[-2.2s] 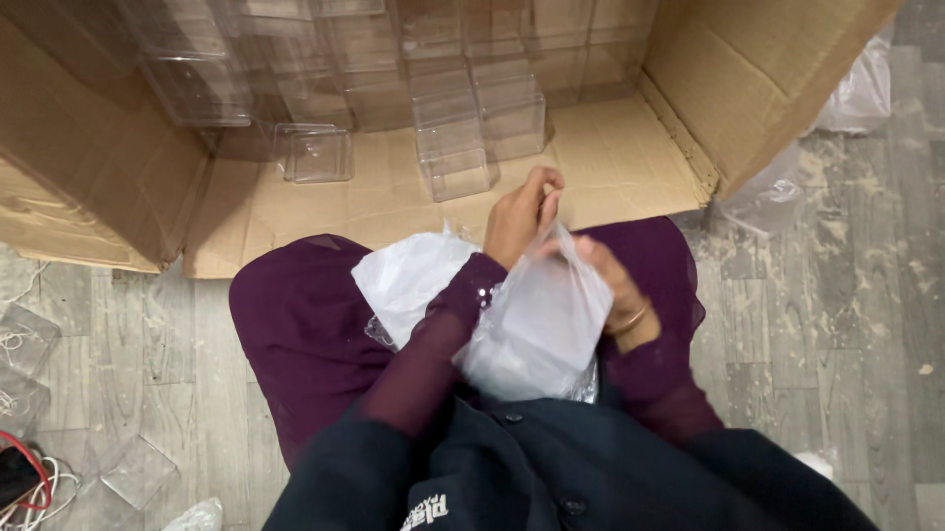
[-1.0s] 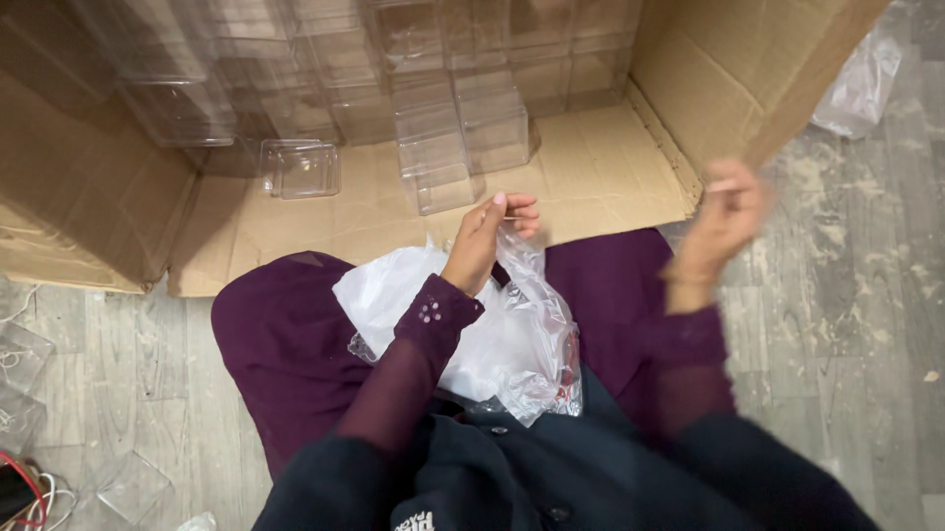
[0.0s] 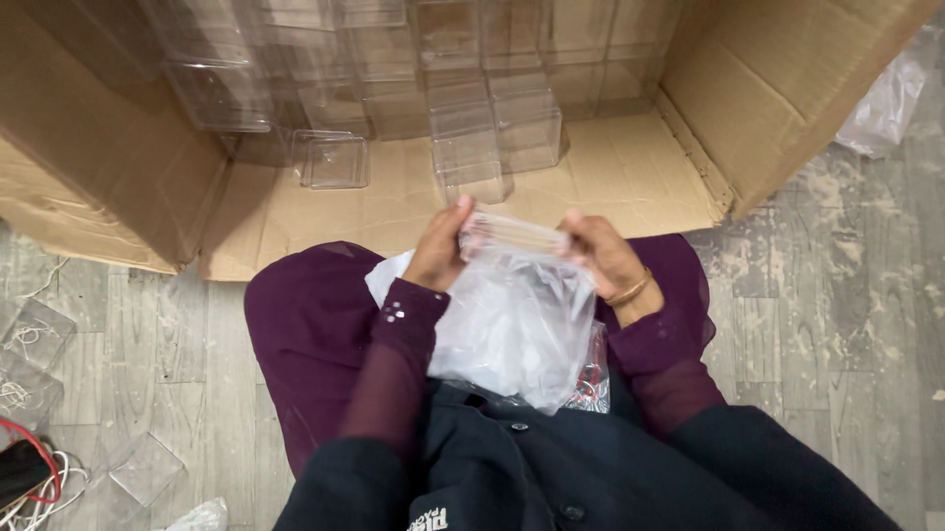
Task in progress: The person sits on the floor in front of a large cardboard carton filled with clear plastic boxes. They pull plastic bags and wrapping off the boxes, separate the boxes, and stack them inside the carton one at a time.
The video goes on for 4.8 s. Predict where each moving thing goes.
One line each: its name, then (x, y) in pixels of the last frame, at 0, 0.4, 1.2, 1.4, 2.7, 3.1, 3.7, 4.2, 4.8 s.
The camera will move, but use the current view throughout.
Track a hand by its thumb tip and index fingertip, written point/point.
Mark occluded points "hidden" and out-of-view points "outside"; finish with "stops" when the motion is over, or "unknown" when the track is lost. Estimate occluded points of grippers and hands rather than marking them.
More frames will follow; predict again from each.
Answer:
bunch of white plastic bags: (458, 324) (458, 324) (458, 324) (458, 324) (456, 299) (465, 296) (443, 308) (435, 309) (474, 299)
printed clear packet of bags: (576, 376) (576, 376) (576, 376) (576, 376) (526, 360) (530, 368) (524, 372) (525, 374) (572, 366)
thin clear plastic bag: (520, 302) (478, 197) (551, 261) (560, 283) (815, 196) stops
clear plastic box: (471, 170) (467, 155) (553, 239) (560, 313) (817, 205) stops
left hand: (471, 204)/(469, 228) (431, 168)/(421, 158) (514, 185)/(515, 183) (528, 179)/(527, 176) (415, 189)/(415, 169) (449, 223)/(437, 180) (457, 243)/(443, 169) (462, 237)/(463, 202) (501, 300)/(496, 291)
right hand: (576, 211)/(560, 235) (508, 147)/(494, 130) (591, 204)/(555, 212) (593, 229)/(570, 243) (506, 243)/(511, 216) (544, 246)/(555, 227) (464, 229)/(458, 205) (471, 227)/(472, 218) (518, 173)/(529, 163)

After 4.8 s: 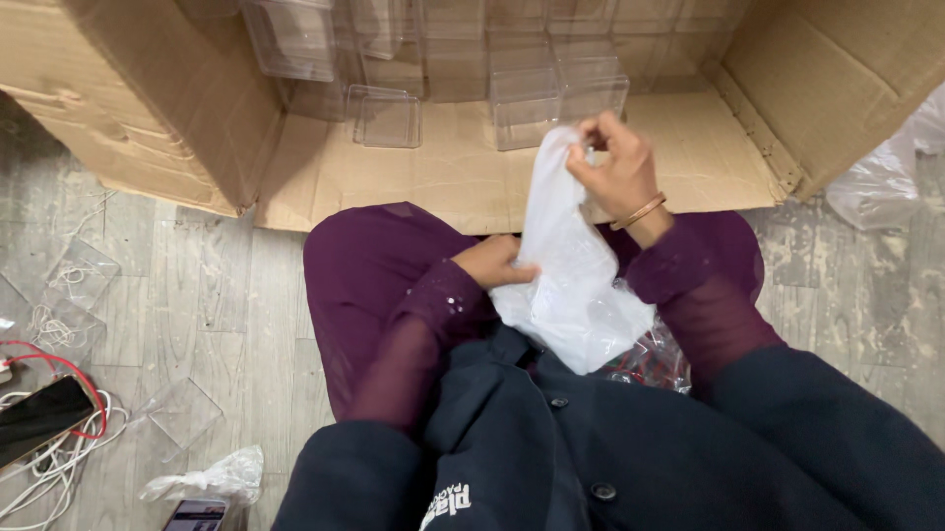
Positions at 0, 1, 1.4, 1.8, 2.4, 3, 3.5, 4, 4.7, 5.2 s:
bunch of white plastic bags: (564, 251) (542, 168) (538, 229) (535, 256) (527, 270) (528, 253) (529, 251) (539, 248) (545, 262) (544, 262)
thin clear plastic bag: hidden (637, 80) (637, 80) (647, 93) (547, 166) (582, 181) (579, 271) (566, 232) (557, 219) (613, 192)
left hand: (536, 275)/(529, 267) (495, 133)/(533, 161) (520, 177)/(529, 174) (522, 197)/(529, 193) (504, 181)/(517, 172) (488, 159)/(523, 170) (506, 176)/(517, 166) (514, 181)/(527, 171) (528, 163)/(519, 171) (508, 153)/(527, 158)
right hand: (572, 145)/(585, 134) (538, 216)/(543, 192) (522, 318)/(512, 302) (609, 105)/(624, 100) (570, 278)/(558, 272) (561, 247)/(534, 228) (608, 202)/(575, 211) (548, 174)/(540, 172) (569, 171)/(570, 170) (600, 155)/(581, 163)

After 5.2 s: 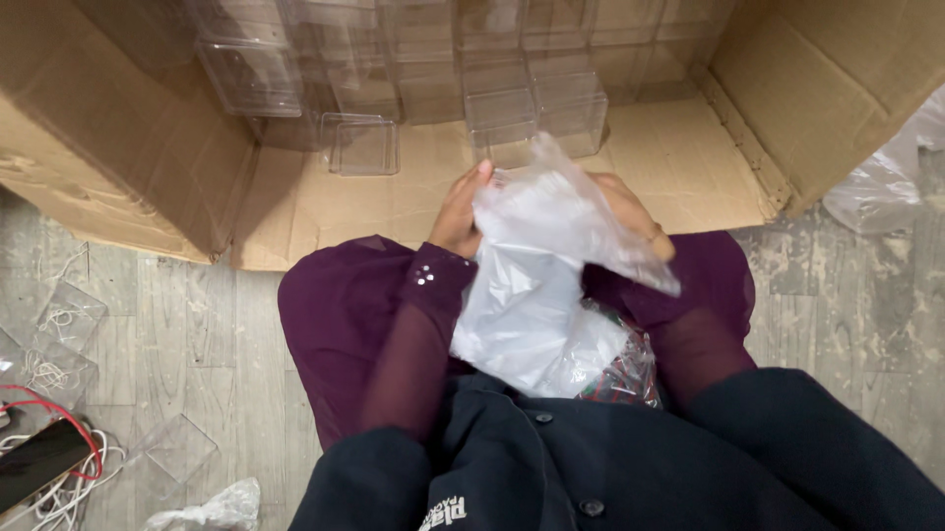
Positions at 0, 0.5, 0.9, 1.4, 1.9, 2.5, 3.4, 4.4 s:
bunch of white plastic bags: (524, 288) (509, 249) (522, 306) (462, 279) (502, 277) (515, 277) (494, 284) (516, 307)
thin clear plastic bag: (591, 214) (600, 143) (624, 166) (569, 294) (833, 246) (815, 214) hidden hidden
clear plastic box: (570, 121) (574, 118) (612, 207) (567, 337) (836, 257) (815, 222) hidden hidden
thin clear plastic bag: hidden hidden hidden hidden hidden hidden (523, 225) (556, 238)
clear plastic box: (502, 130) (502, 130) (502, 130) (502, 130) (502, 130) (502, 130) (502, 130) (560, 229)
left hand: (486, 172)/(506, 175) (531, 140)/(535, 110) (548, 209)/(552, 195) (564, 173)/(563, 166) (494, 176)/(493, 159) (514, 183)/(521, 179) (480, 172)/(478, 182) (506, 202)/(504, 195)
right hand: (580, 169)/(562, 178) (600, 114)/(597, 82) (657, 211)/(646, 183) (614, 228)/(567, 230) (903, 244)/(873, 246) (581, 195)/(588, 164) (588, 153)/(581, 167) (584, 193)/(576, 188)

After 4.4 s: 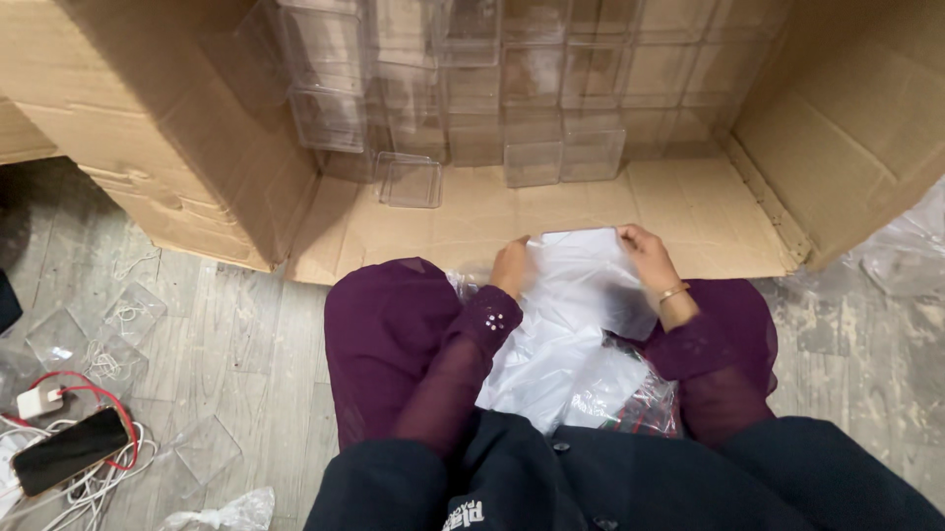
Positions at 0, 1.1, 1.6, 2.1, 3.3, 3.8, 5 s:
bunch of white plastic bags: (539, 347) (536, 311) (543, 322) (544, 327) (547, 317) (548, 332) (536, 336)
thin clear plastic bag: (583, 280) (872, 256) (872, 256) (872, 256) (872, 256) (872, 256) hidden
clear plastic box: (588, 273) (872, 261) (872, 261) (872, 261) (872, 261) (872, 261) hidden
thin clear plastic bag: hidden hidden (561, 272) (560, 262) (563, 217) (597, 206) (868, 257)
clear plastic box: (533, 155) (533, 155) (533, 155) (533, 155) (573, 217) (594, 233) (867, 267)
crumpled clear plastic bag: (465, 283) (465, 283) (465, 283) (465, 283) (465, 283) hidden (480, 245)
left hand: (536, 245)/(534, 239) (533, 225)/(539, 224) (545, 235)/(552, 224) (534, 219)/(540, 230) (555, 220)/(563, 220) (546, 227)/(549, 222) (557, 220)/(569, 241)
right hand: (612, 241)/(604, 236) (923, 247)/(917, 243) (575, 235)/(576, 228) (579, 216)/(571, 224) (631, 214)/(625, 198) (628, 226)/(617, 218) (879, 268)/(877, 274)

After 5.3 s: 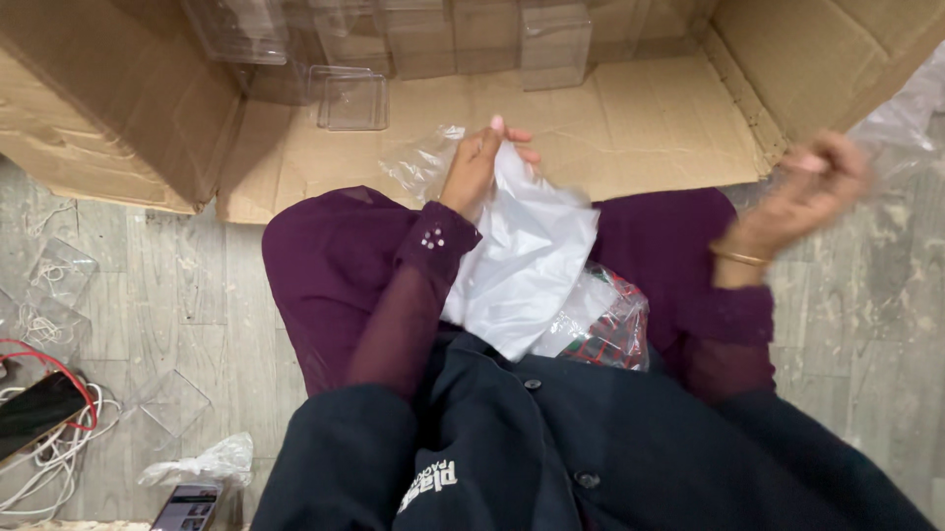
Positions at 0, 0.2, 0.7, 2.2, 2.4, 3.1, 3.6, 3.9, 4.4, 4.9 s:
bunch of white plastic bags: (520, 258) (526, 251) (522, 253) (502, 237) (503, 247) (488, 271) (503, 264) (430, 289) (426, 292) (427, 279)
thin clear plastic bag: hidden hidden (541, 201) (558, 117) (572, 150) (628, 222) (720, 153) (734, 215) (877, 123) (877, 137)
clear plastic box: (555, 52) (555, 52) (555, 52) (551, 61) (573, 107) (613, 201) (707, 195) (732, 222) (865, 133) (879, 139)
crumpled clear plastic bag: (424, 162) (436, 162) hidden (454, 81) (454, 81) (454, 81) (431, 147) (421, 177) (422, 184) (423, 168)
left hand: (497, 122)/(526, 141) (491, 110)/(528, 130) (515, 139)/(528, 136) (520, 51)/(502, 11) (535, 84)/(536, 67) (569, 194)/(573, 172) (558, 191)/(552, 191) (503, 202)/(500, 208) (480, 214)/(483, 217) (485, 194)/(485, 199)
right hand: (796, 149)/(812, 137) (582, 155)/(585, 131) (553, 167)/(551, 162) (599, 55)/(588, 24) (620, 93)/(608, 62) (670, 181)/(652, 171) (726, 219)/(744, 189) (742, 208)/(721, 213) (808, 117)/(793, 104) (775, 174)/(804, 154)

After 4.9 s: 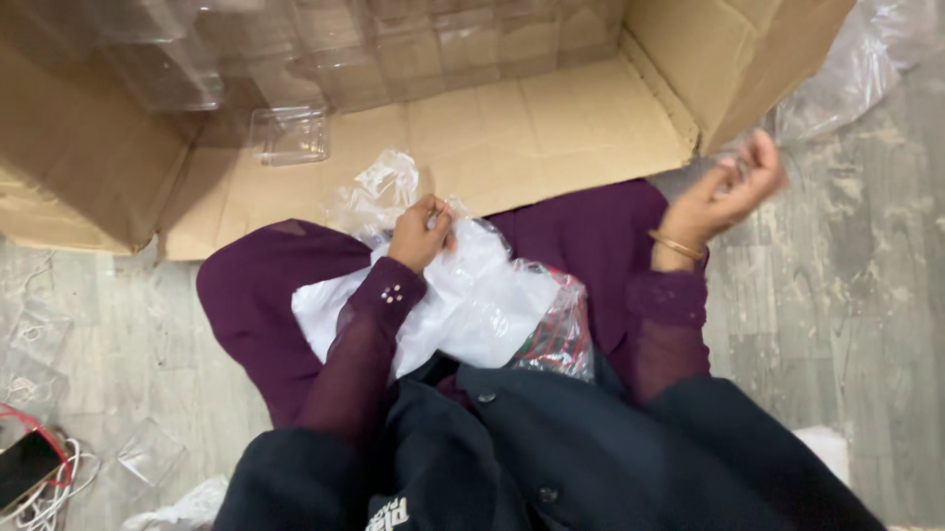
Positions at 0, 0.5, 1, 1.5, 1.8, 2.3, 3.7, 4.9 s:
bunch of white plastic bags: (399, 302) (408, 284) (420, 281) (402, 278) (359, 215) (400, 240) (426, 278) (417, 284)
crumpled clear plastic bag: (381, 195) (391, 171) (412, 160) (311, 178) (310, 178) (310, 177) hidden hidden
clear plastic box: hidden hidden hidden hidden hidden (401, 113) (410, 148) (431, 153)
left hand: (447, 213)/(448, 218) (457, 188)/(438, 151) (479, 191)/(458, 177) (403, 157)/(404, 145) (302, 102)/(296, 92) (375, 126)/(363, 118) (389, 143)/(397, 143) (395, 138)/(440, 140)
right hand: (719, 158)/(742, 135) (483, 190)/(487, 154) (512, 200)/(499, 152) (514, 212)/(504, 164) (517, 227)/(504, 173) (478, 118)/(473, 59) (444, 151)/(436, 135) (447, 209)/(429, 95)

